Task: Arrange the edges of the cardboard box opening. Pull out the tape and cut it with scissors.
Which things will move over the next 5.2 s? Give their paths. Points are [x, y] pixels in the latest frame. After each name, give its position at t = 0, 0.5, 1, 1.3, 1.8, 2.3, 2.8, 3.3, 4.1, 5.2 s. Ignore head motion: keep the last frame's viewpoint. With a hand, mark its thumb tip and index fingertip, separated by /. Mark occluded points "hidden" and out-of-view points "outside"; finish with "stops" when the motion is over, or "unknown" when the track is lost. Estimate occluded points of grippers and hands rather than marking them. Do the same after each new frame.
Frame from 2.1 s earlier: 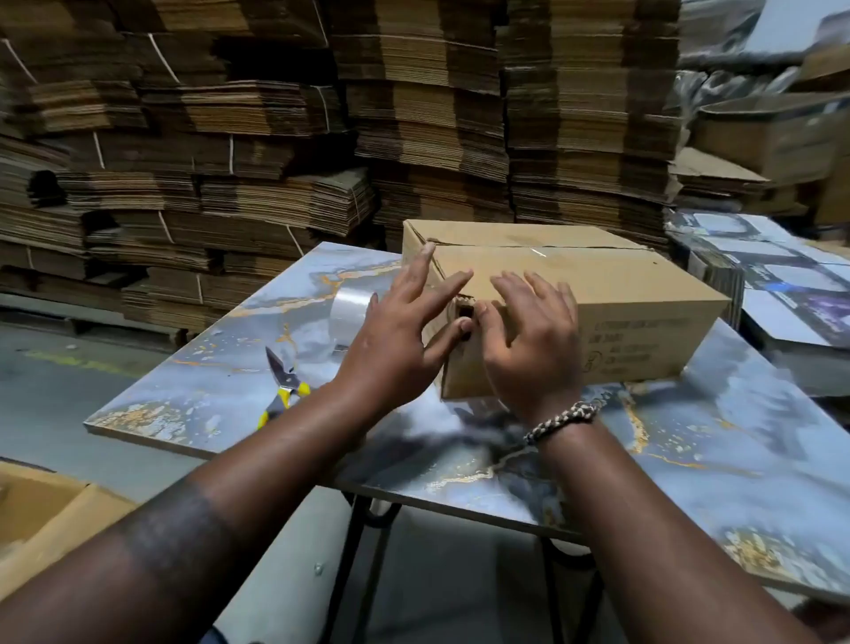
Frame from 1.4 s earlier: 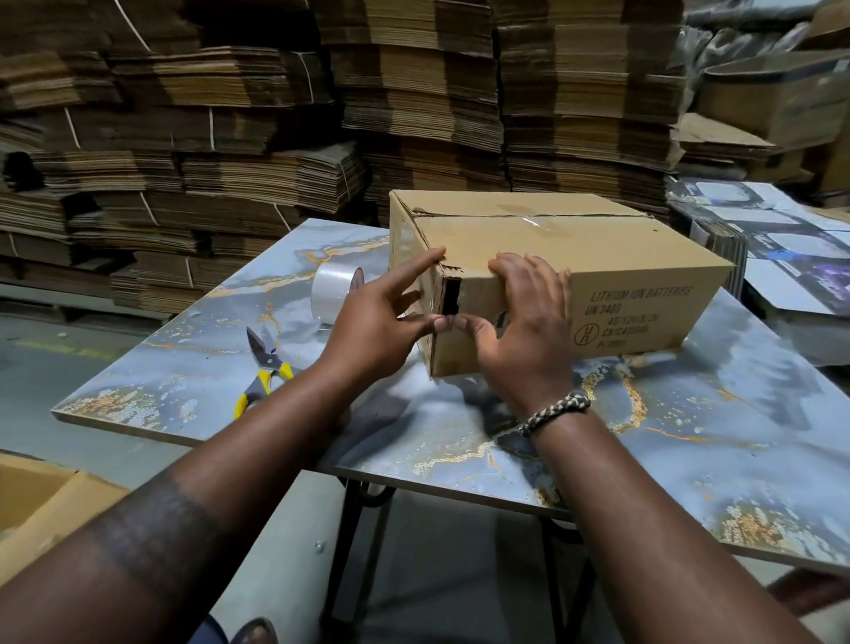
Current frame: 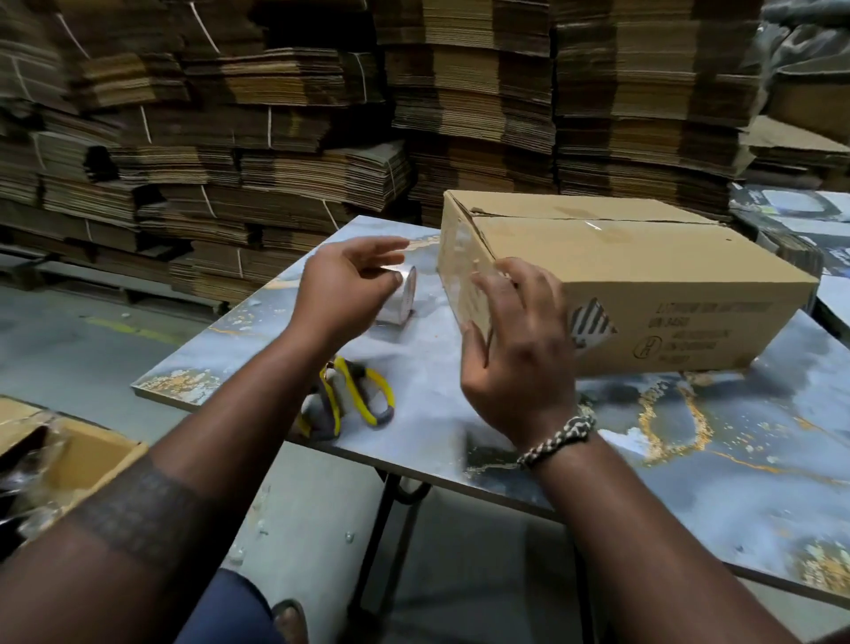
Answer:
roll of clear tape: [400, 296] [388, 291] [386, 287] [386, 270] [387, 270] [387, 253] [383, 283] [389, 286] [382, 302] [391, 299]
left hand: [390, 278]/[402, 244] [370, 328]/[375, 300] [370, 320]/[381, 302] [373, 307]/[382, 296] [368, 304]/[377, 280] [370, 303]/[361, 268] [356, 326]/[350, 294] [338, 326]/[326, 294] [324, 339]/[318, 320] [321, 348]/[300, 301]
right hand: [471, 323]/[476, 280] [408, 324]/[411, 295] [400, 318]/[394, 308] [404, 307]/[390, 292] [391, 306]/[390, 297] [387, 302]/[387, 291] [378, 284]/[386, 316] [374, 294]/[409, 332] [366, 306]/[388, 331] [381, 306]/[391, 321]

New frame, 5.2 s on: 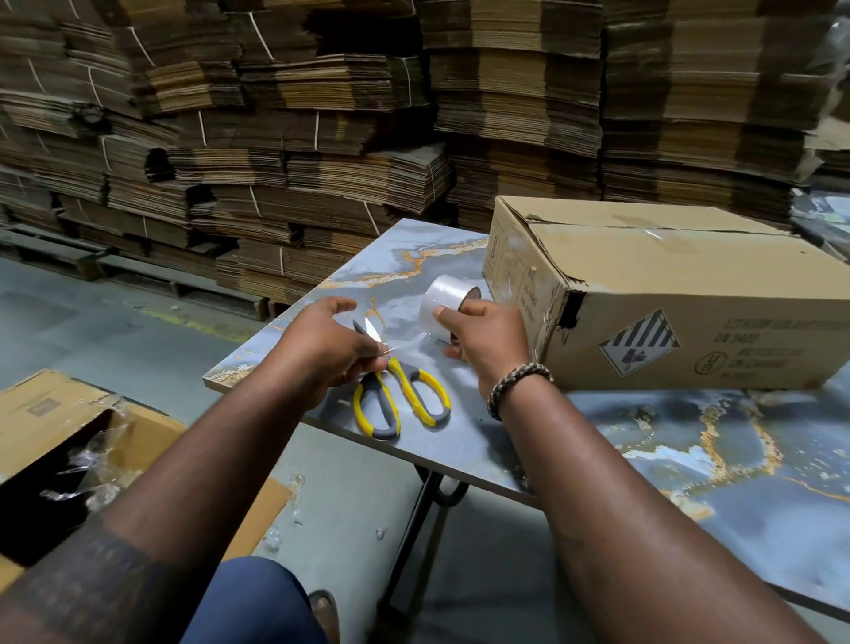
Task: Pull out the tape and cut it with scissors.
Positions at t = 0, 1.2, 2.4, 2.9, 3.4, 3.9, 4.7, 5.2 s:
roll of clear tape: [448, 304] [474, 330] stops
yellow and grey scissors: [389, 373] [453, 408] [565, 372] [553, 385] [528, 372] [520, 367] stops
left hand: [378, 350]/[357, 303] [388, 335]/[364, 288] [392, 341]/[365, 296] [384, 334]/[362, 290] [387, 334]/[364, 290] [382, 333]/[360, 291] [381, 330]/[360, 289] [377, 327]/[360, 288]
right hand: [435, 311]/[446, 326] [477, 431]/[478, 402] [602, 369]/[548, 394] [596, 365]/[535, 400] [556, 343]/[507, 385] [548, 346]/[499, 378] [542, 344]/[490, 370] [531, 343]/[482, 373]

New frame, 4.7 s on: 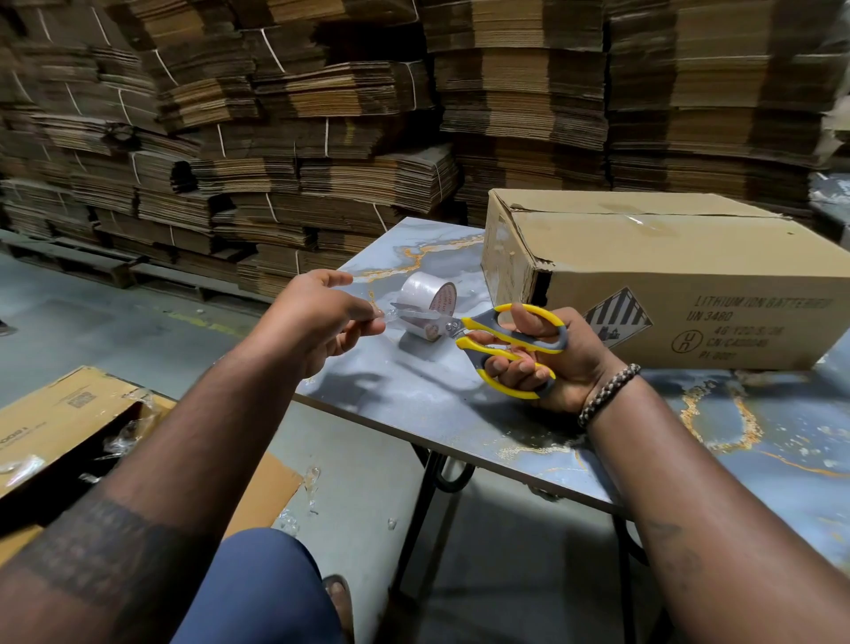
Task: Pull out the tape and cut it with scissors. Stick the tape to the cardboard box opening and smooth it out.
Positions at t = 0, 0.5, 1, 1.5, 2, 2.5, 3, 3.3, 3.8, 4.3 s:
yellow and grey scissors: [473, 336] [466, 337] [449, 377] [461, 386] [529, 374] stops
strip of clear tape: hidden hidden [368, 287] [421, 300] [458, 276] [530, 297] [551, 299] [548, 299] [540, 295] [539, 290]
left hand: [370, 317]/[353, 281] [367, 315]/[352, 280] [359, 294]/[335, 251] [407, 293]/[382, 238] [430, 279]/[405, 223] [508, 296]/[476, 244] [524, 314]/[497, 273] [531, 307]/[513, 281] [524, 277]/[520, 272] [519, 270]/[521, 280]
right hand: [510, 323]/[469, 351] [498, 322]/[460, 354] [468, 393]/[451, 386] [467, 377]/[477, 373] [503, 294]/[500, 308] [563, 267]/[560, 280] [578, 269]/[576, 279] [568, 268]/[568, 278] [561, 271]/[562, 278] [559, 261]/[563, 273]

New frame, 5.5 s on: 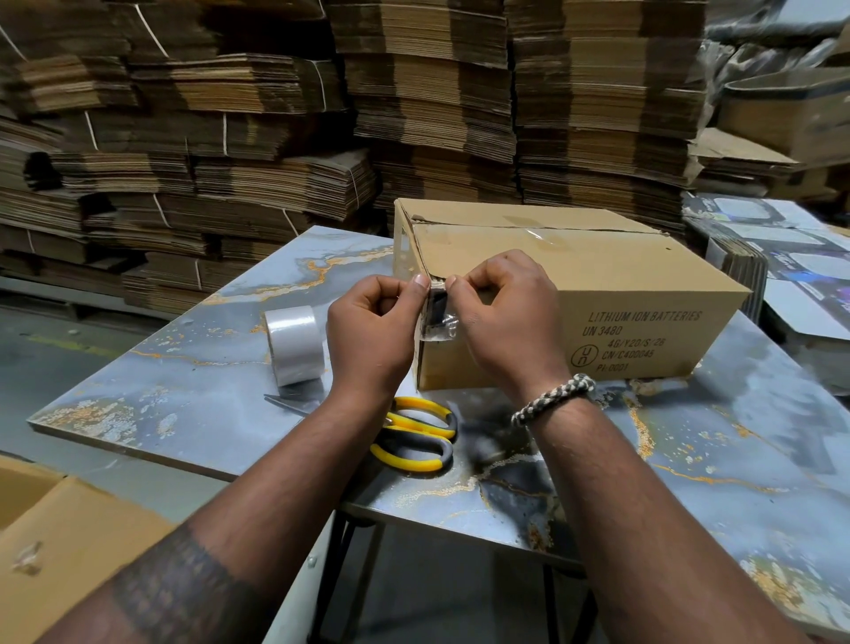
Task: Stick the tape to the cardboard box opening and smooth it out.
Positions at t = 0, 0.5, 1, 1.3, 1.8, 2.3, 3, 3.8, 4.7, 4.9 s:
strip of clear tape: [438, 312] [433, 311] [434, 311] [435, 310] [437, 315] [438, 327] stops
left hand: [418, 276]/[420, 300] [415, 279]/[421, 297] [415, 280]/[427, 298] [415, 278]/[424, 293] [415, 278]/[419, 292] [420, 316]/[417, 294] [416, 327]/[397, 289] [407, 325]/[399, 303] [415, 328]/[406, 300] [418, 328]/[406, 301]
right hand: [454, 274]/[463, 294] [448, 276]/[461, 298] [449, 279]/[464, 303] [451, 278]/[473, 297] [467, 314]/[468, 333] [457, 330]/[454, 349] [457, 330]/[452, 348] [461, 326]/[454, 346] [453, 332]/[458, 340] [453, 332]/[466, 337]

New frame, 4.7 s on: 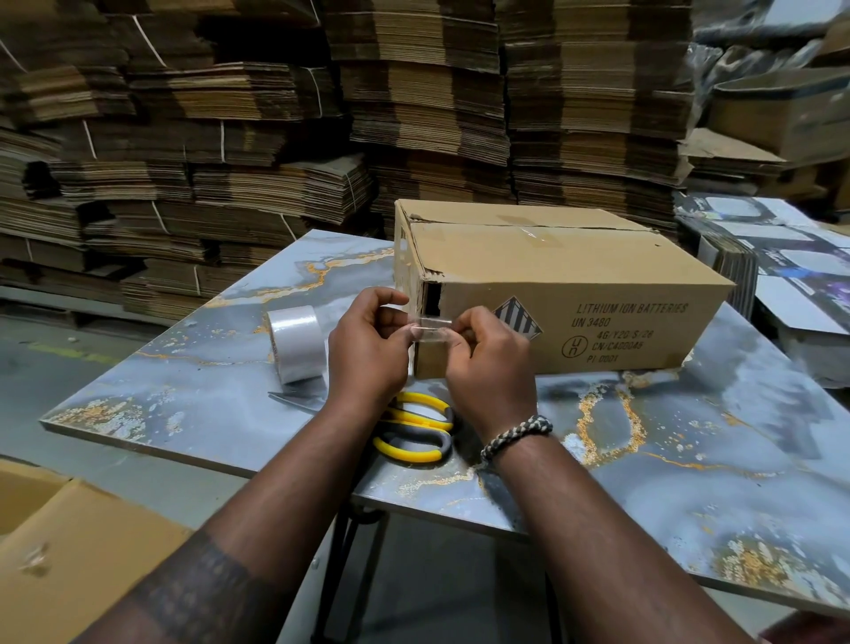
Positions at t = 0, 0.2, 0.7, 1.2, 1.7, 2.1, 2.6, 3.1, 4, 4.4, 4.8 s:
strip of clear tape: [430, 328] [433, 327] [433, 326] [431, 319] [431, 310] stops
left hand: [414, 325]/[404, 298] [416, 326]/[405, 299] [414, 323]/[402, 299] [427, 323]/[416, 255] [430, 306]/[425, 257] [425, 285]/[427, 263] [420, 269]/[422, 264] [401, 254]/[419, 260] [423, 275]/[414, 260] [406, 302]/[409, 274] [415, 336]/[414, 291]
right hand: [451, 328]/[455, 336] [451, 329]/[463, 333] [463, 327]/[480, 305] [452, 322]/[465, 262] [454, 300]/[455, 275] [437, 281]/[452, 272] [445, 264]/[454, 277] [435, 252]/[460, 277] [439, 263]/[456, 280] stops

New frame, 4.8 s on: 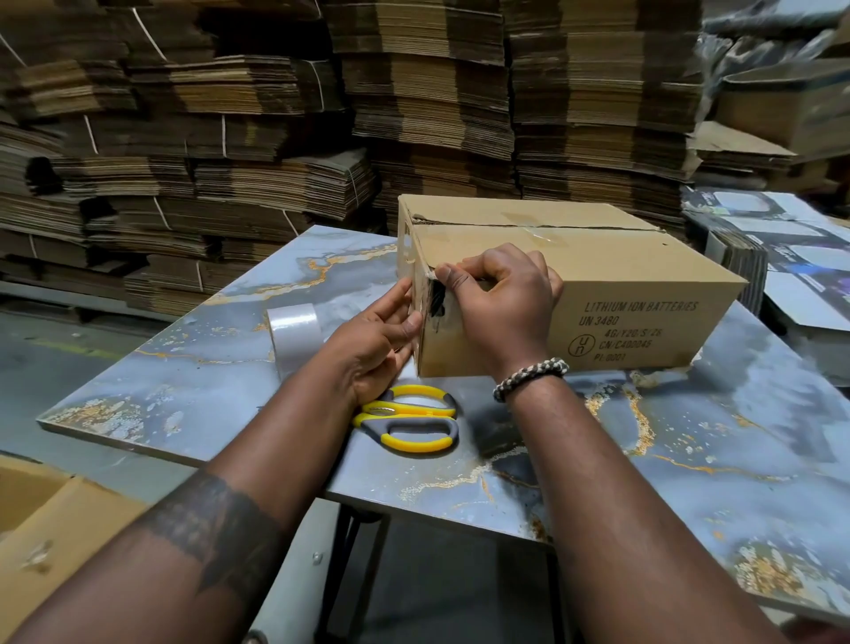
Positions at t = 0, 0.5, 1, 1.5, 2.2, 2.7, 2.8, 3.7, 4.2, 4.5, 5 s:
left hand: [417, 334]/[416, 289] [405, 280]/[429, 287] [421, 342]/[419, 291] [405, 304]/[421, 287] [428, 278]/[424, 253] [423, 257]/[423, 246] [429, 256]/[414, 241] [425, 273]/[419, 248] [419, 282]/[417, 254] stops
right hand: [442, 261]/[459, 278] [449, 272]/[460, 272] [449, 326]/[461, 271] [442, 325]/[460, 276] [449, 315]/[461, 274] [442, 257]/[463, 280] [449, 263]/[462, 279] [449, 311]/[462, 277] [451, 339]/[462, 271] [433, 316]/[463, 274] [456, 337]/[461, 275]

